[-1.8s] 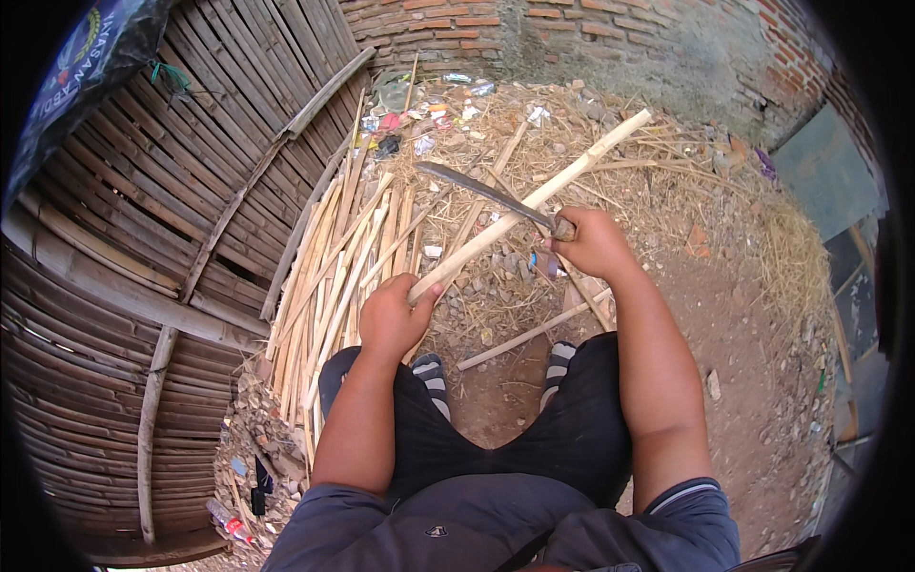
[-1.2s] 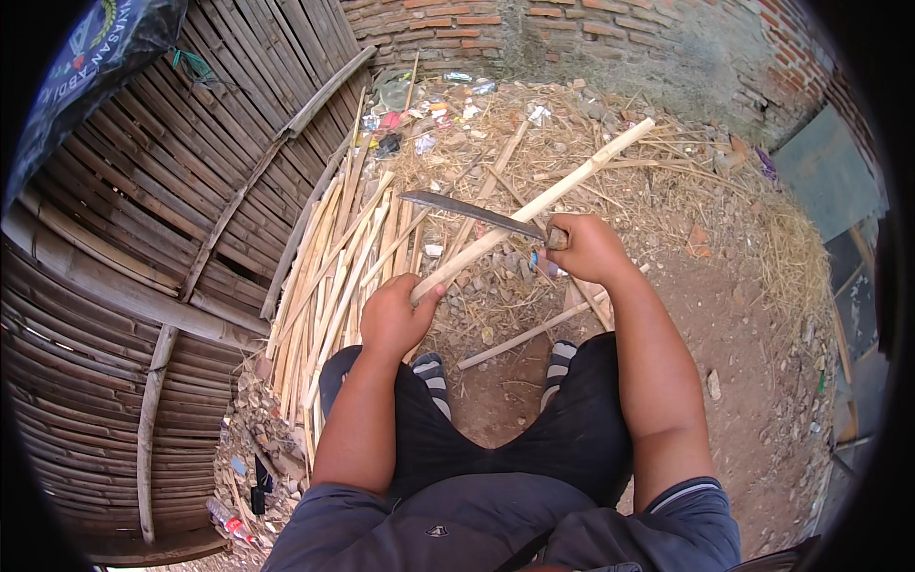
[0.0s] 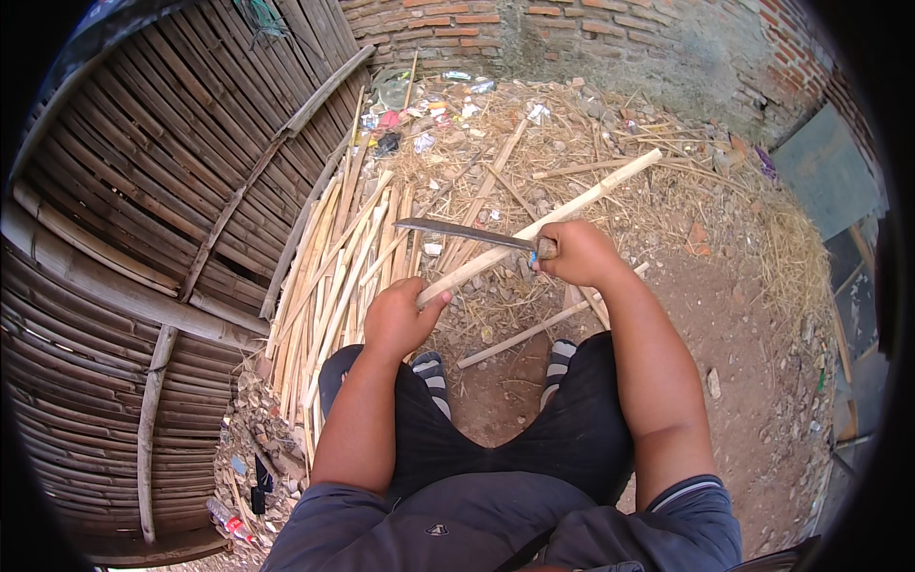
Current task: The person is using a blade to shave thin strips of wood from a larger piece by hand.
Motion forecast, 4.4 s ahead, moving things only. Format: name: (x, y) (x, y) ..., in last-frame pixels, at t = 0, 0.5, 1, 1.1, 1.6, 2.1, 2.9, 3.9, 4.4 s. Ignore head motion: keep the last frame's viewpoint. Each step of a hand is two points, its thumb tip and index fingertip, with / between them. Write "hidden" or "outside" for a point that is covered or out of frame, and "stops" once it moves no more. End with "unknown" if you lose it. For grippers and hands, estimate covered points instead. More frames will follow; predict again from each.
long pale bamboo strip: (538, 229) (532, 216) (531, 212) (532, 210) (530, 211) (530, 210) (533, 227) (529, 214) (531, 215)
machete with wooden handle: (478, 235) (485, 216) (496, 200) (486, 216) (486, 214) (491, 210) (477, 234) (486, 216) (494, 207)
right hand: (538, 268)/(545, 244) (541, 260)/(550, 237) (551, 252)/(560, 229) (547, 257)/(556, 233) (546, 256)/(554, 230) (549, 255)/(559, 231) (538, 268)/(543, 244) (542, 261)/(549, 236) (548, 253)/(558, 232)

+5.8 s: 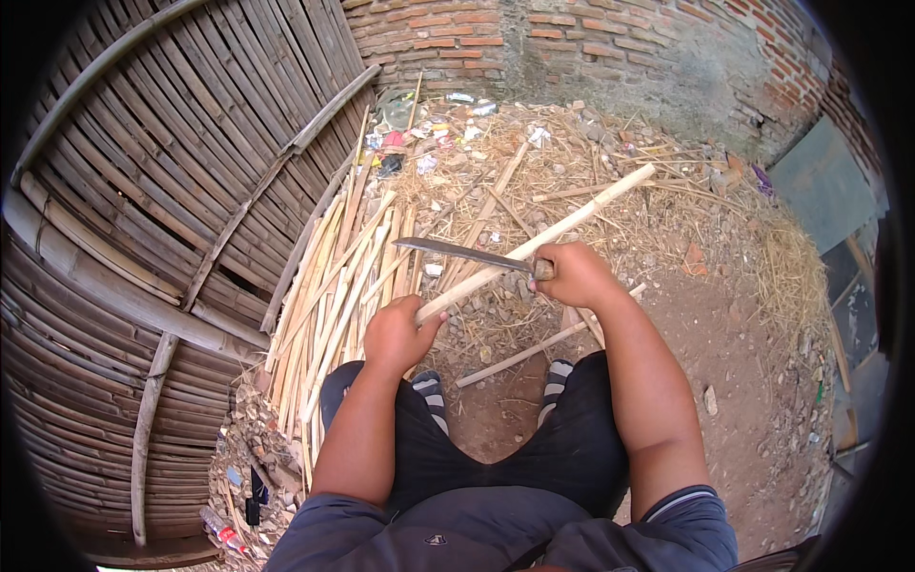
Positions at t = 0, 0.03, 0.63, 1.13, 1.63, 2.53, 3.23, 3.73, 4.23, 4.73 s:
long pale bamboo strip: (533, 245) (535, 248) (533, 276) (541, 275) (533, 240) (537, 240) (537, 238) (536, 241) stops
machete with wooden handle: (475, 255) (475, 258) (463, 290) (462, 292) (475, 264) (476, 250) (467, 263) (482, 246) (471, 266) (491, 241)
right hand: (534, 289)/(539, 264) (534, 289)/(539, 265) (525, 312)/(526, 290) (527, 312)/(528, 288) (538, 290)/(545, 267) (535, 286)/(543, 262) (529, 291)/(537, 267) (541, 284)/(546, 258) (533, 295)/(537, 271) (548, 279)/(553, 258)

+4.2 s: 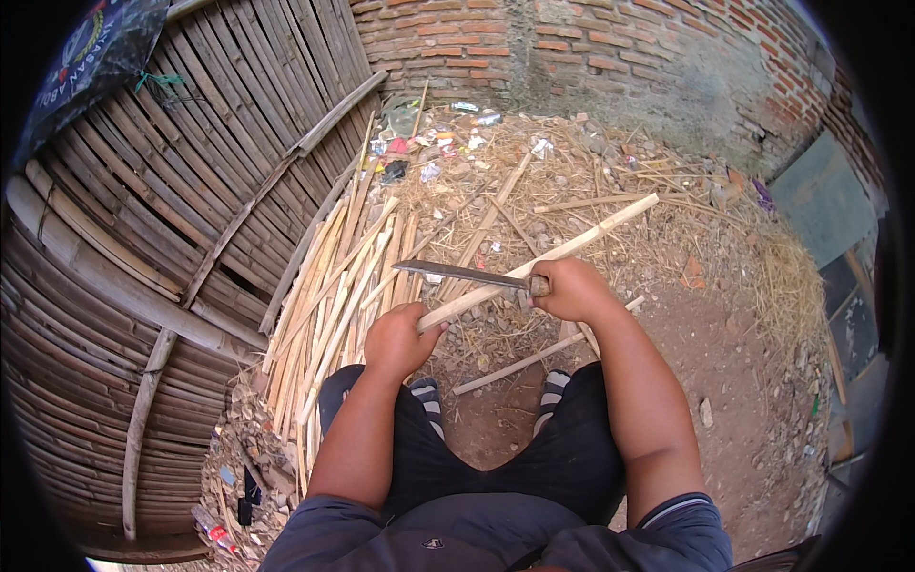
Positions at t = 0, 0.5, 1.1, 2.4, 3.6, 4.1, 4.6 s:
machete with wooden handle: (472, 275) (492, 250) (491, 246) (464, 282) (449, 302) (487, 254) (485, 252)
right hand: (532, 305)/(537, 282) (547, 290)/(553, 269) (544, 290)/(557, 271) (528, 307)/(531, 288) (512, 323)/(515, 301) (546, 291)/(556, 271) (545, 288)/(553, 269)

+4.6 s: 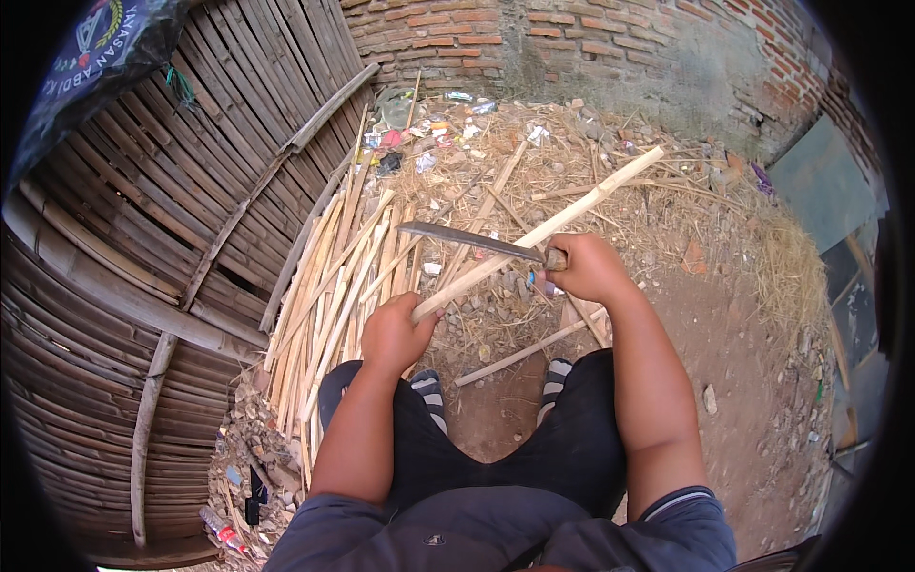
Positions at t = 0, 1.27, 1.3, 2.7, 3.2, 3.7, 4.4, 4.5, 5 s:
long pale bamboo strip: (535, 237) (535, 235) (535, 237) (536, 260) (536, 269) (539, 277) (528, 233) stops
machete with wooden handle: (482, 242) (494, 227) (494, 227) (463, 278) (461, 283) (462, 292) (494, 227) (491, 235) (495, 229)
right hand: (544, 277)/(552, 257) (548, 273)/(557, 251) (549, 272)/(558, 251) (526, 303)/(528, 280) (524, 310)/(525, 283) (523, 315)/(527, 291) (550, 275)/(562, 256) (548, 278)/(559, 259) (552, 272)/(567, 258)

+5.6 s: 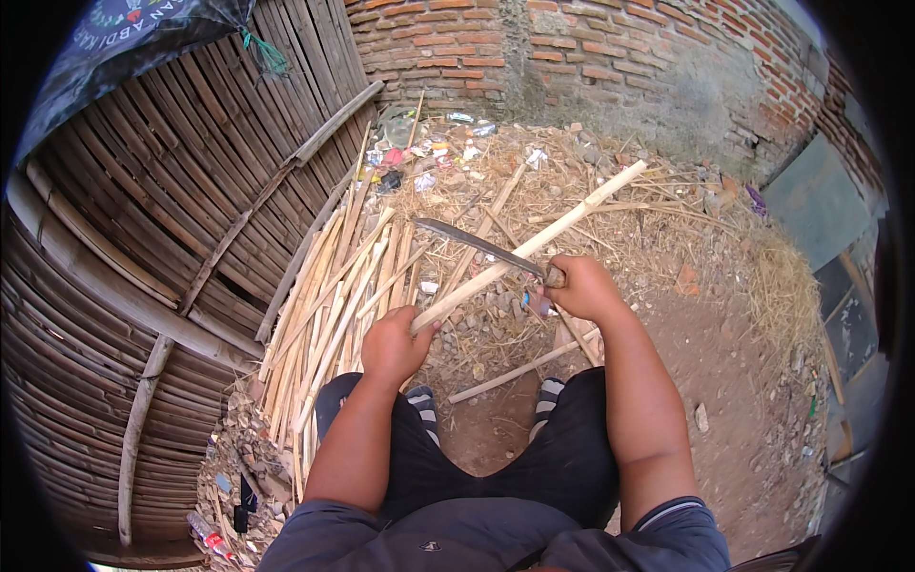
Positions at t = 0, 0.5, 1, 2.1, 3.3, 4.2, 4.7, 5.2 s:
long pale bamboo strip: (526, 249) (532, 258) (532, 275) (531, 265) (526, 288) (520, 266) (513, 238) (518, 236)
machete with wooden handle: (489, 247) (476, 268) (465, 289) (476, 265) (456, 301) (444, 291) (531, 194) (484, 237)
right hand: (539, 294)/(553, 280) (531, 303)/(538, 282) (524, 315)/(526, 293) (530, 301)/(538, 280) (517, 324)/(518, 303) (509, 312)/(516, 290) (555, 260)/(569, 248) (539, 284)/(551, 267)

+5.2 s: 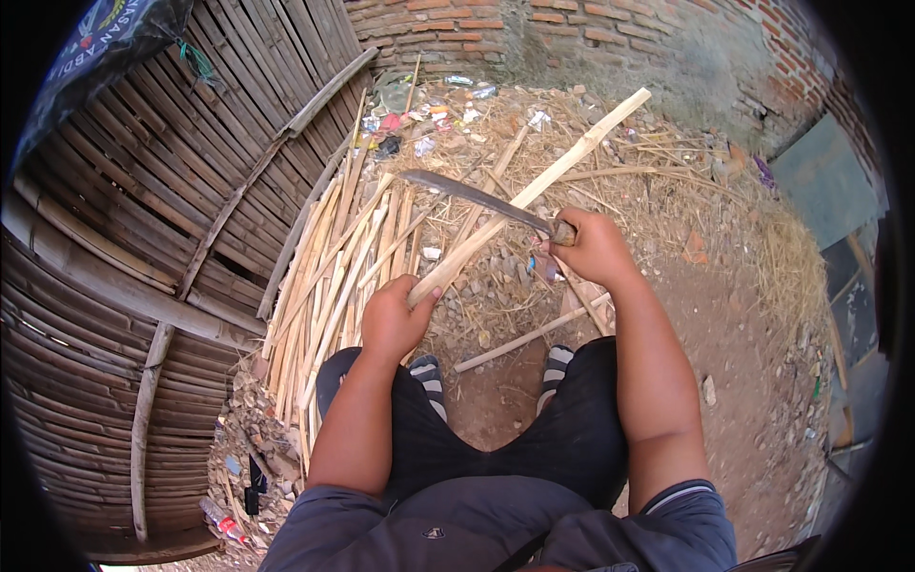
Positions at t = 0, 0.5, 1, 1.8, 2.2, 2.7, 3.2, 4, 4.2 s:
long pale bamboo strip: (523, 199) (527, 199) (528, 202) (525, 202) (527, 204) (526, 213) (530, 220) (531, 225) (535, 230)
machete with wooden handle: (488, 200) (462, 242) (471, 228) (482, 216) (481, 221) (479, 226) (469, 238) (471, 242) (468, 245)
right hand: (546, 249)/(559, 231) (530, 269)/(539, 245) (535, 262)/(548, 243) (542, 258)/(554, 240) (542, 261)/(551, 239) (539, 266)/(546, 241) (532, 274)/(539, 248) (532, 275)/(538, 245) (533, 278)/(536, 252)

